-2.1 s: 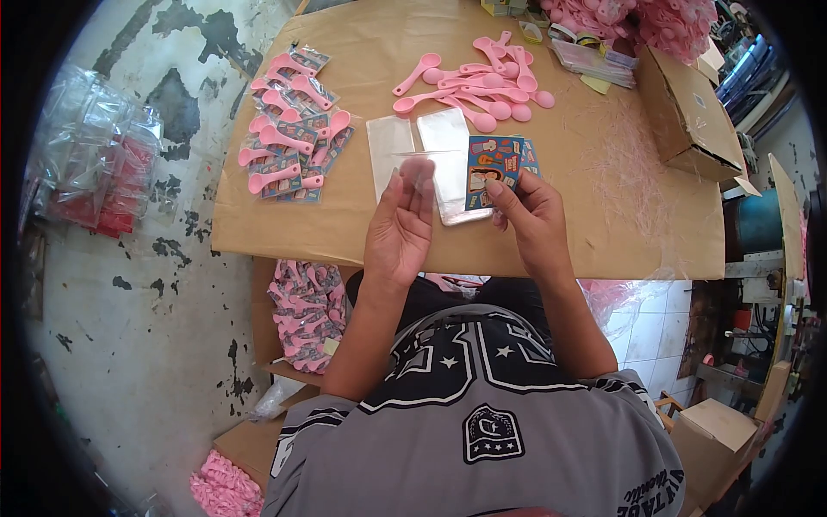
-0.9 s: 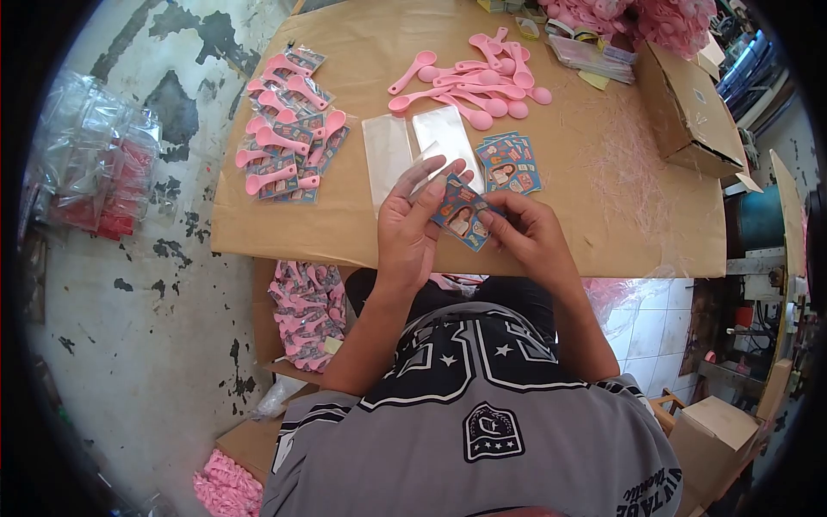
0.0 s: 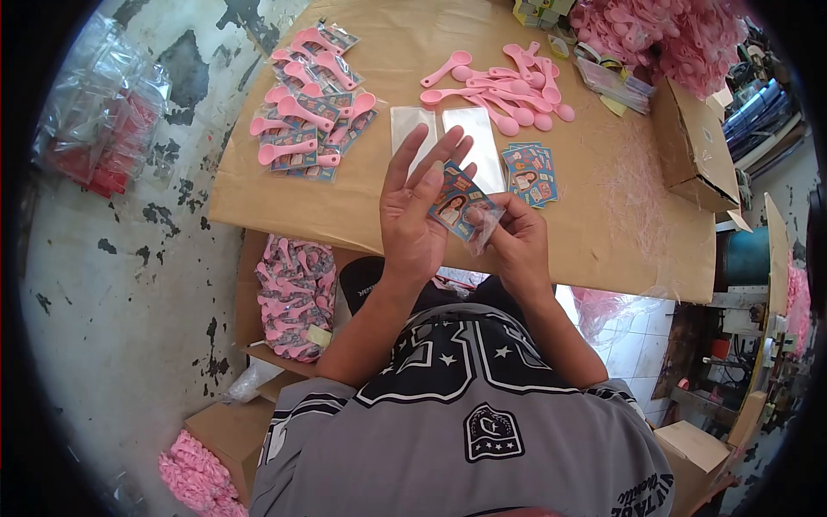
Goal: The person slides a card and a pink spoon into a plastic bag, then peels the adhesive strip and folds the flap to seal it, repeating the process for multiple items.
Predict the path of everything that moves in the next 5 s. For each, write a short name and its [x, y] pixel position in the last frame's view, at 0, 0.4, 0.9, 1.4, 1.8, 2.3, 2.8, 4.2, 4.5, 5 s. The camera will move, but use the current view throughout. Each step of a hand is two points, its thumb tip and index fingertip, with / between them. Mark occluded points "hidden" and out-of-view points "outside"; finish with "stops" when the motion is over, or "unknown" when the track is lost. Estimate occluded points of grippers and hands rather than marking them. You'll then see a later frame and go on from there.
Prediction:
blue illustrated card: [463, 207] [452, 194] [435, 182] [370, 190] [364, 210] [358, 202] [366, 180] [420, 168] [456, 185] [447, 192]
clear plastic bag: [463, 209] [465, 206] [438, 186] [384, 200] [379, 221] [374, 214] [385, 191] [427, 173] [466, 197] [453, 206]
pink plastic spoon: [446, 93] [446, 93] [446, 93] [446, 93] [438, 93] [537, 97] [560, 126] [489, 219] [465, 193] [442, 187]
left hand: [437, 172]/[427, 127] [461, 180]/[468, 143] [429, 162]/[444, 146] [357, 171]/[376, 157] [354, 193]/[374, 178] [346, 186]/[365, 172] [354, 162]/[372, 147] [402, 154]/[424, 129] [441, 163]/[465, 148] [443, 168]/[470, 153]
right hand: [476, 211]/[476, 211] [475, 210]/[487, 215] [485, 229]/[487, 216] [525, 90]/[522, 80] [439, 96]/[448, 83] [538, 98]/[539, 78] [572, 151]/[576, 142] [532, 240]/[529, 234] [510, 231]/[517, 225] [570, 226]/[576, 214]

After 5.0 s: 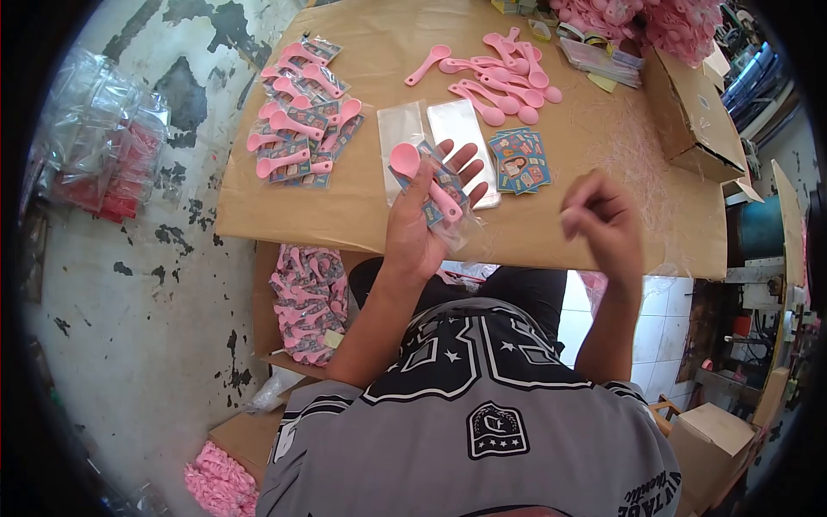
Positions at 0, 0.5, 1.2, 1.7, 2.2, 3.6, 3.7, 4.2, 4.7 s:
blue illustrated card: [429, 185] [466, 191] [468, 193] [492, 222] [488, 240] [489, 230] [489, 231] [477, 232] [481, 219]
clear plastic bag: [437, 198] [475, 214] [475, 223] [491, 209] [490, 221] [492, 215] [490, 216] [478, 219] [482, 210]
pink plastic spoon: [425, 181] [464, 187] [462, 188] [498, 183] [496, 205] [495, 195] [494, 197] [482, 199] [482, 186]
left hand: [421, 161]/[449, 144] [455, 163]/[490, 153] [450, 165]/[492, 157] [487, 191]/[492, 163] [494, 211]/[480, 162] [490, 204]/[492, 179] [491, 205]/[493, 180] [479, 205]/[478, 180] [477, 190]/[475, 166]
right hand: [558, 206]/[563, 194] [501, 230]/[486, 211] [493, 217]/[471, 203] [500, 208]/[515, 153] [510, 181]/[515, 159] [525, 180]/[542, 150] [531, 170]/[542, 149] [647, 171]/[641, 149] [632, 140]/[637, 120]

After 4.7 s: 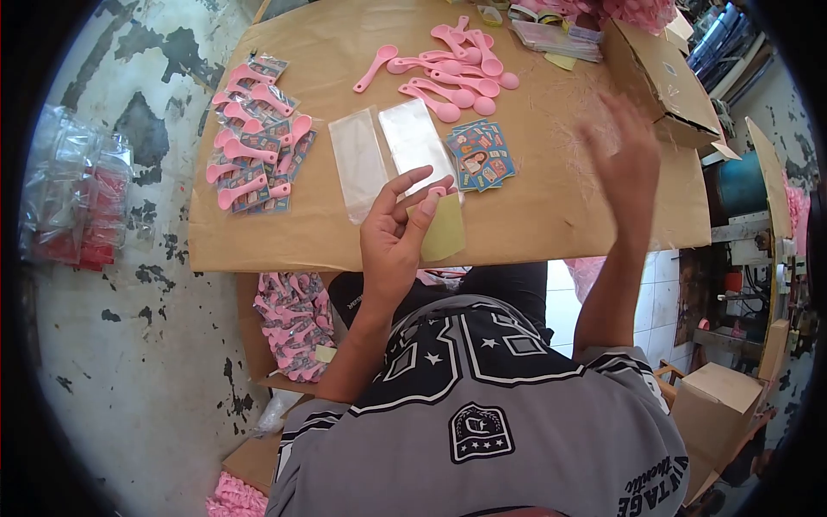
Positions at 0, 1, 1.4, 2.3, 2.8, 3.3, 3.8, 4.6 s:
blue illustrated card: [442, 227] [433, 231] [437, 228] [449, 230] [441, 236] [445, 236] [454, 243] [456, 225]
clear plastic bag: [442, 217] [433, 222] [437, 218] [449, 221] [441, 228] [444, 228] [454, 242] [456, 224]
left hand: [433, 199]/[430, 172] [421, 200]/[423, 181] [423, 196]/[421, 174] [427, 202]/[430, 184] [427, 212]/[428, 190] [418, 209]/[421, 188] [406, 209]/[416, 201] [444, 228]/[434, 183]
right hand: [595, 121]/[599, 99] [563, 178]/[547, 181] [574, 134]/[582, 115] [467, 193]/[461, 187] [458, 201]/[455, 200] [468, 196]/[459, 189] [482, 208]/[466, 207] [477, 195]/[483, 149]

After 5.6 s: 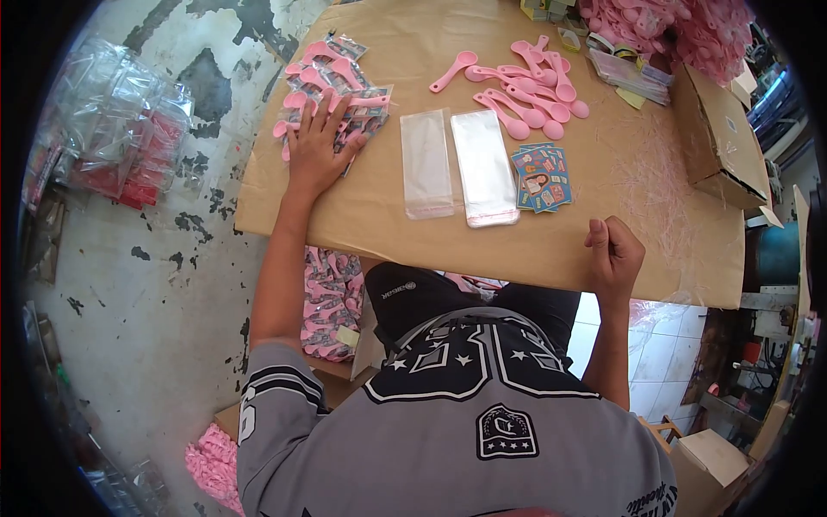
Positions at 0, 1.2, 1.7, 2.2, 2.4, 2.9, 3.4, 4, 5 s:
blue illustrated card: [362, 105] [360, 84] stops
clear plastic bag: [364, 103] [362, 83] stops
pink plastic spoon: [363, 101] [358, 81] stops
blue illustrated card: [541, 178] [555, 176] [571, 178] [594, 185] [602, 182] [596, 192] [506, 228] [500, 206] [453, 210]
clear plastic bag: [426, 163] [429, 161] [419, 174] [408, 173] [388, 189] [388, 195] [429, 212] [490, 202] [470, 218]
left hand: [364, 138]/[348, 97] [409, 165]/[391, 175] [389, 171]/[385, 164] [365, 164]/[376, 164] [353, 166]/[367, 163] [379, 173]/[378, 159] [441, 185]/[446, 167] [481, 184]/[485, 170] [441, 167]/[445, 127]
right hand: [595, 219]/[596, 243] [554, 183]/[568, 193] [576, 176]/[576, 180] [600, 176]/[593, 181] [596, 180]/[592, 176] [596, 180]/[590, 177] [523, 208]/[517, 206] [526, 210]/[527, 201] [484, 215]/[493, 212]

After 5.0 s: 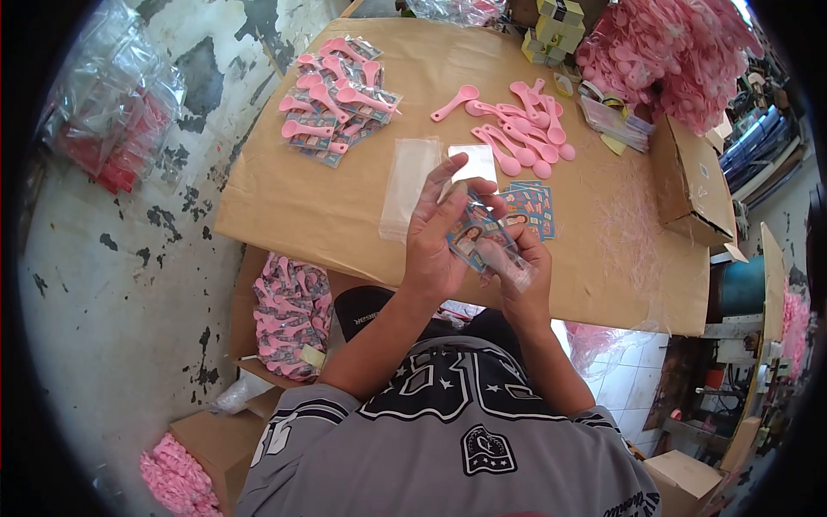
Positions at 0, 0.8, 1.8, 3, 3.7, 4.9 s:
blue illustrated card: [479, 235] [370, 213] [355, 192] [456, 226] [512, 245] [492, 277]
clear plastic bag: [488, 244] [387, 222] [378, 200] [466, 242] [525, 234] [496, 262]
pink plastic spoon: hidden hidden [501, 223] [449, 214] [531, 226] [500, 255]
left hand: [455, 194]/[460, 157] [351, 181]/[366, 172] [318, 167]/[335, 150] [447, 188]/[471, 173] [454, 202]/[479, 193] [496, 261]/[497, 216]
right hand: [486, 244]/[492, 242] [515, 146]/[516, 136] [548, 232]/[546, 229] [501, 292]/[498, 275] [520, 256]/[526, 220] [522, 215]/[527, 203]

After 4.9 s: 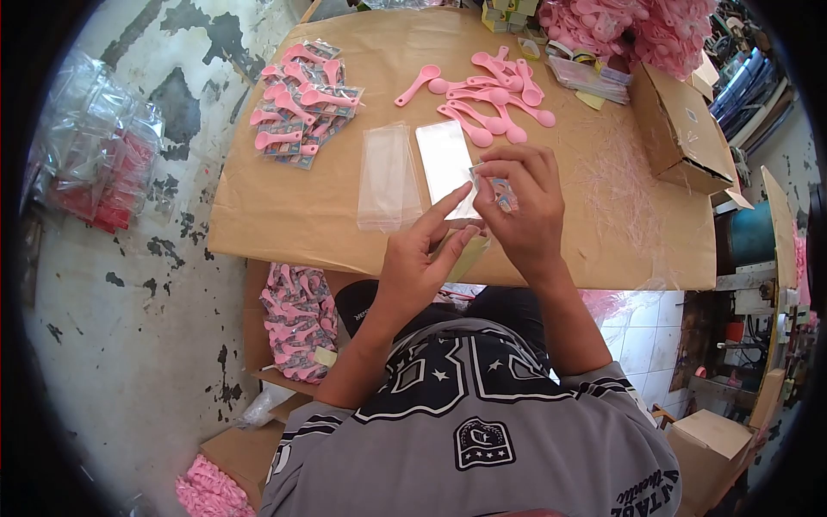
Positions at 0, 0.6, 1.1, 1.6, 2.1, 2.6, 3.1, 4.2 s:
blue illustrated card: [465, 252] [455, 238] [459, 238] [472, 235] [472, 250] [467, 247] [468, 233] [303, 158]
clear plastic bag: [468, 235] [455, 228] [459, 230] [472, 230] [472, 247] [467, 245] [468, 229] [304, 157]
pink plastic spoon: [470, 227] [458, 207] [457, 204] [469, 206] [467, 217] [456, 211] [460, 207] [301, 161]
blue illustrated card: [501, 191] [501, 191] [501, 191] [501, 191] [501, 191] [501, 191] [501, 191] [506, 175]
left hand: [468, 234]/[463, 189] [452, 210]/[452, 190] [439, 211]/[444, 197] [459, 210]/[460, 194] [444, 230]/[449, 223] [439, 228]/[436, 213] [444, 236]/[448, 198] [358, 178]/[348, 169]
right hand: [487, 183]/[489, 169] [515, 202]/[508, 195] [480, 201]/[474, 191] [494, 202]/[488, 196] [503, 219]/[490, 219] [479, 220]/[476, 210] [480, 218]/[485, 182] [518, 183]/[530, 191]

